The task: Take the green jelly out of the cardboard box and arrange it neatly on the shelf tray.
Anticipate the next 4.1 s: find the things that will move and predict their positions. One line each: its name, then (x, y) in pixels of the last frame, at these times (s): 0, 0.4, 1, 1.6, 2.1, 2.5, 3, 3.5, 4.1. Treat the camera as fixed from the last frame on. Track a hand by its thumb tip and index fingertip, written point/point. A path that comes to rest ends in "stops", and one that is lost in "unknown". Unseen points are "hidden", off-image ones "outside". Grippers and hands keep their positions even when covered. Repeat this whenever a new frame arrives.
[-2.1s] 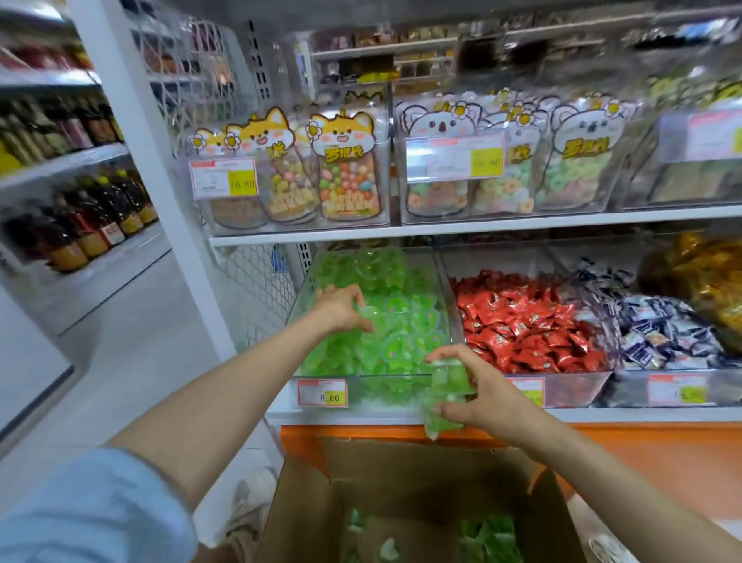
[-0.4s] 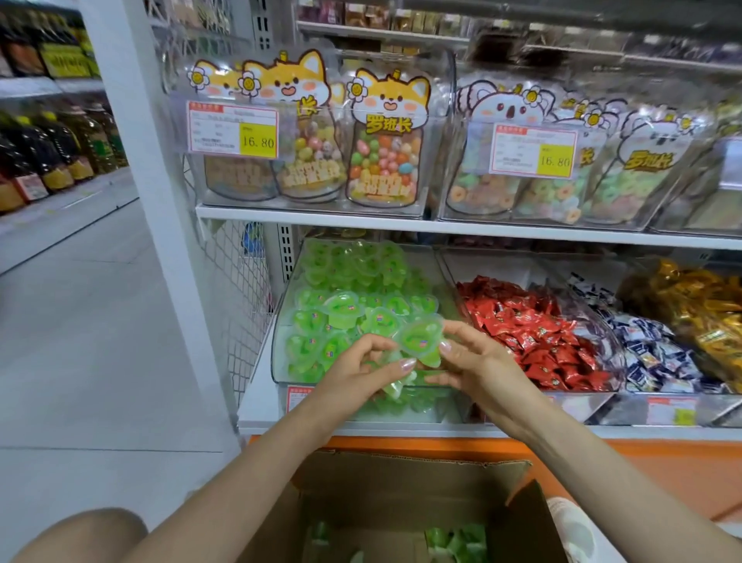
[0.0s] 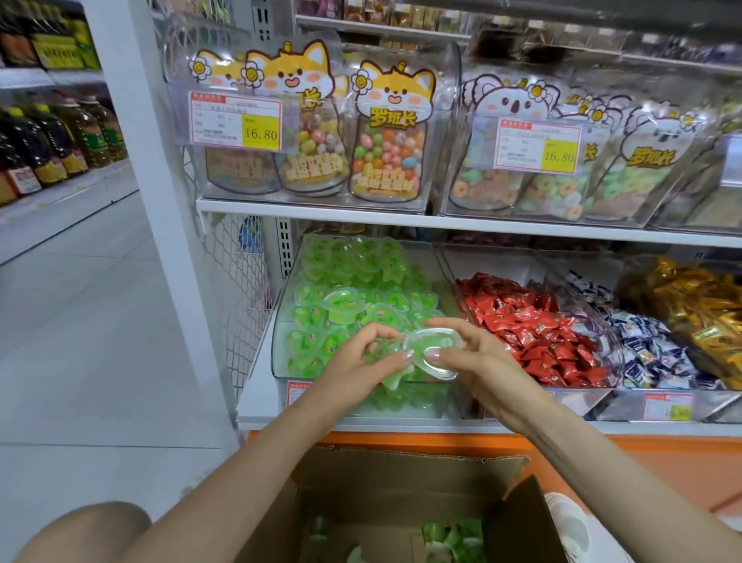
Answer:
green jelly cup: (434, 352) (445, 343) (444, 322) (419, 241) (422, 249) hidden hidden hidden hidden
green jelly cup: (392, 366) (411, 394) (416, 382) (366, 320) (375, 325) (381, 317) (413, 318) (411, 323) (422, 311)
left hand: (412, 349)/(409, 340) (434, 370)/(433, 376) (449, 375)/(437, 355) (395, 320)/(388, 299) (406, 329)/(399, 308) (411, 335)/(393, 279) (419, 337)/(413, 280) (426, 342)/(415, 301) (408, 333)/(404, 311)
right hand: (423, 358)/(416, 330) (427, 345)/(440, 330) (428, 348)/(432, 296) (402, 257)/(415, 242) (411, 256)/(417, 244) (408, 293)/(394, 294) (424, 328)/(410, 318) (409, 338)/(414, 313) (404, 336)/(421, 288)

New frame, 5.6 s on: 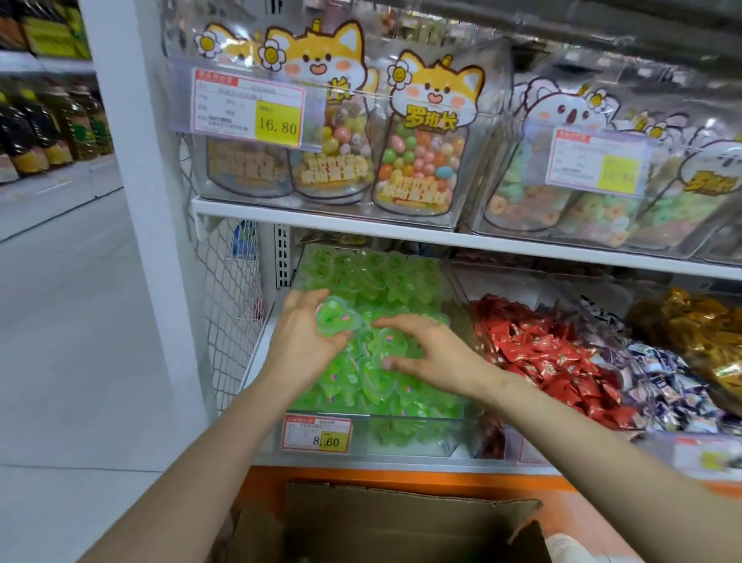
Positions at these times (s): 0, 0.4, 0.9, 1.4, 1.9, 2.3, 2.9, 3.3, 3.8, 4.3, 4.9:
green jelly cup: (335, 317) (349, 323) (378, 336) (373, 336) (375, 337) (386, 334) (385, 335) (380, 333) (388, 335) (391, 331) (386, 329)
green jelly cup: (391, 345) (413, 334) (422, 343) (423, 347) (439, 299) (440, 302) (442, 307) (438, 300) (439, 306) (433, 294) (438, 301)
left hand: (351, 328)/(327, 285) (367, 335)/(338, 296) (401, 345)/(365, 306) (390, 355)/(360, 305) (392, 357)/(361, 309) (403, 352)/(374, 306) (405, 354)/(374, 307) (399, 353)/(367, 306) (407, 352)/(376, 303) (407, 347)/(379, 299) (404, 347)/(376, 296)
right hand: (380, 365)/(370, 325) (404, 333)/(415, 316) (405, 358)/(424, 321) (428, 368)/(402, 318) (426, 315)/(440, 276) (425, 314)/(437, 286) (428, 326)/(432, 285) (419, 326)/(431, 282) (422, 326)/(431, 285) (418, 300)/(416, 278) (425, 320)/(429, 288)

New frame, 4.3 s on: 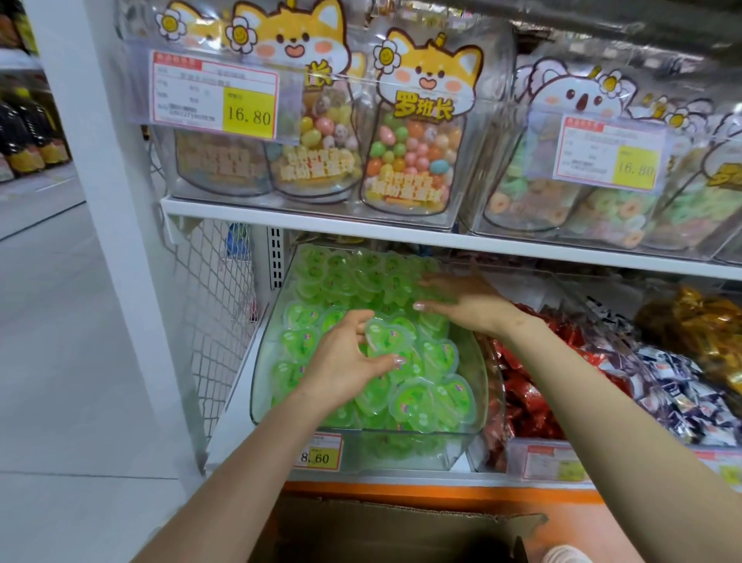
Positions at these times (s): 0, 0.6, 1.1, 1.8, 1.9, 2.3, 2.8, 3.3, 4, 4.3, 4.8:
green jelly cup: (386, 338) (380, 336) (397, 338) (397, 350) (396, 344) (408, 300) (405, 301) (406, 315) hidden hidden hidden
green jelly cup: (431, 297) (436, 304) hidden hidden hidden hidden hidden (439, 313) hidden hidden hidden
left hand: (403, 355)/(373, 304) (399, 356)/(370, 301) (403, 359)/(389, 314) (384, 348)/(381, 341) (377, 339)/(376, 332) (352, 325)/(357, 320) (353, 328)/(360, 323) (391, 562)/(398, 546) outside outside outside
right hand: (415, 303)/(413, 279) (423, 325)/(427, 290) (424, 345)/(388, 314) (388, 383)/(384, 323) (389, 370)/(391, 315) (398, 318)/(405, 280) (405, 308)/(412, 271) (423, 555)/(407, 519) outside outside outside

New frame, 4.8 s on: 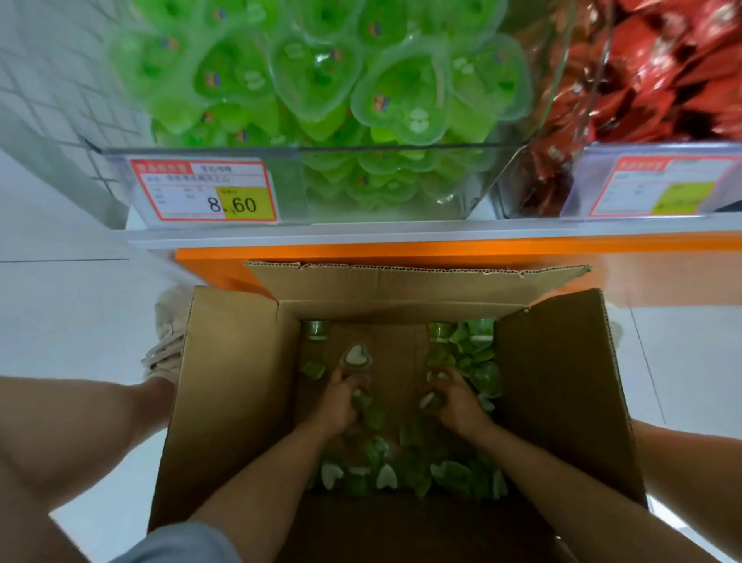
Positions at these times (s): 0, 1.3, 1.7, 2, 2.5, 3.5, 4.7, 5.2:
green jelly cup: (359, 395) outside outside outside stops
green jelly cup: (434, 400) (730, 249) (740, 75) (407, 47) outside outside outside outside
green jelly cup: hidden (728, 344) outside (469, 79) outside hidden outside outside
left hand: (354, 399)/(363, 375) (452, 38)/outside outside outside outside outside outside outside
right hand: (426, 406)/(425, 386) (643, 338)/(629, 232) (641, 188)/(662, 22) (370, 99)/outside outside outside outside (270, 11)/outside

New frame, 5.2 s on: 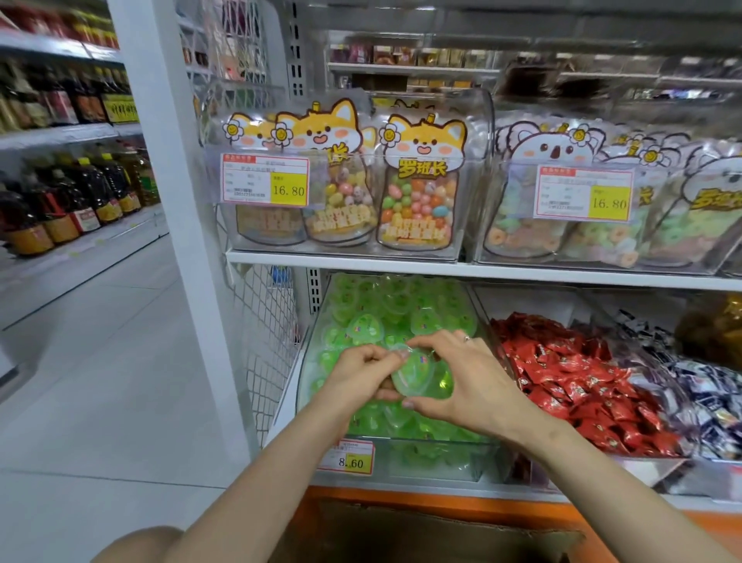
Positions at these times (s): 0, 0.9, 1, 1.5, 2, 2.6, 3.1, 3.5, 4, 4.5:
green jelly cup: (460, 378) (460, 378) (460, 378) (462, 348) (409, 358) (325, 328) (335, 320) (339, 325) (342, 326) (343, 331)
green jelly cup: (412, 370) (410, 318) (426, 315) hidden hidden hidden hidden hidden hidden hidden
left hand: (408, 350)/(404, 361) (359, 332)/(360, 327) (366, 335)/(366, 331) (428, 393)/(425, 344) (419, 384)/(405, 320) (334, 348)/(322, 305) (339, 338)/(336, 299) (340, 333)/(340, 294) (341, 338)/(349, 300) (341, 334)/(353, 310)
right hand: (399, 404)/(401, 338) (397, 335)/(397, 295) (413, 328)/(415, 292) (449, 364)/(450, 336) (425, 359)/(409, 355) (428, 368)/(421, 364) (426, 368)/(420, 368) (422, 371)/(417, 372) (421, 375)/(408, 377) (383, 354)/(368, 322)

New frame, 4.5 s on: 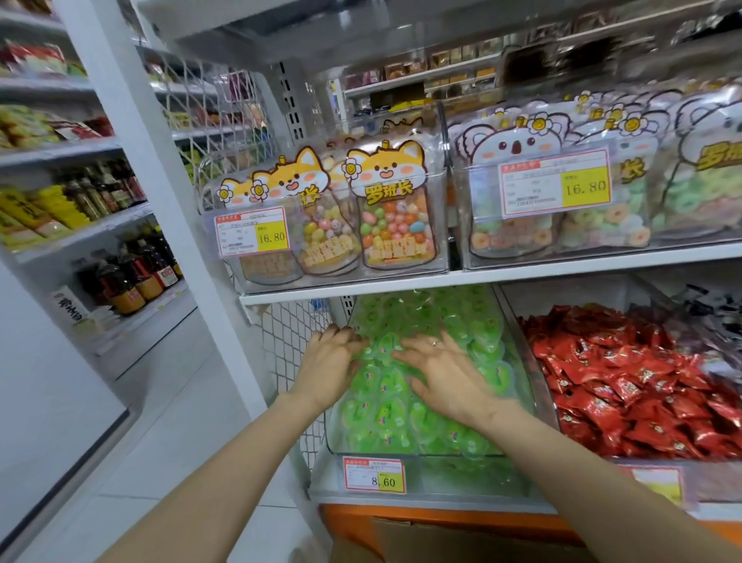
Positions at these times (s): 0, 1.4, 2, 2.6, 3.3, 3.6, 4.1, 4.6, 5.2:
green jelly cup: hidden hidden (392, 384) (370, 384) (375, 392) (365, 346) (366, 348) (364, 347) (367, 338)
left hand: (365, 354)/(374, 329) (365, 351)/(357, 328) (369, 358)/(358, 317) (374, 400)/(364, 358) (353, 404)/(355, 395) (329, 350)/(330, 342) (358, 351)/(345, 326) (376, 360)/(364, 327) (376, 356)/(360, 321)
right hand: (405, 370)/(387, 340) (425, 358)/(407, 331) (418, 358)/(398, 333) (390, 380)/(378, 365) (348, 412)/(362, 387) (347, 371)/(358, 324) (362, 370)/(368, 339) (392, 354)/(384, 336) (389, 347)/(380, 329)

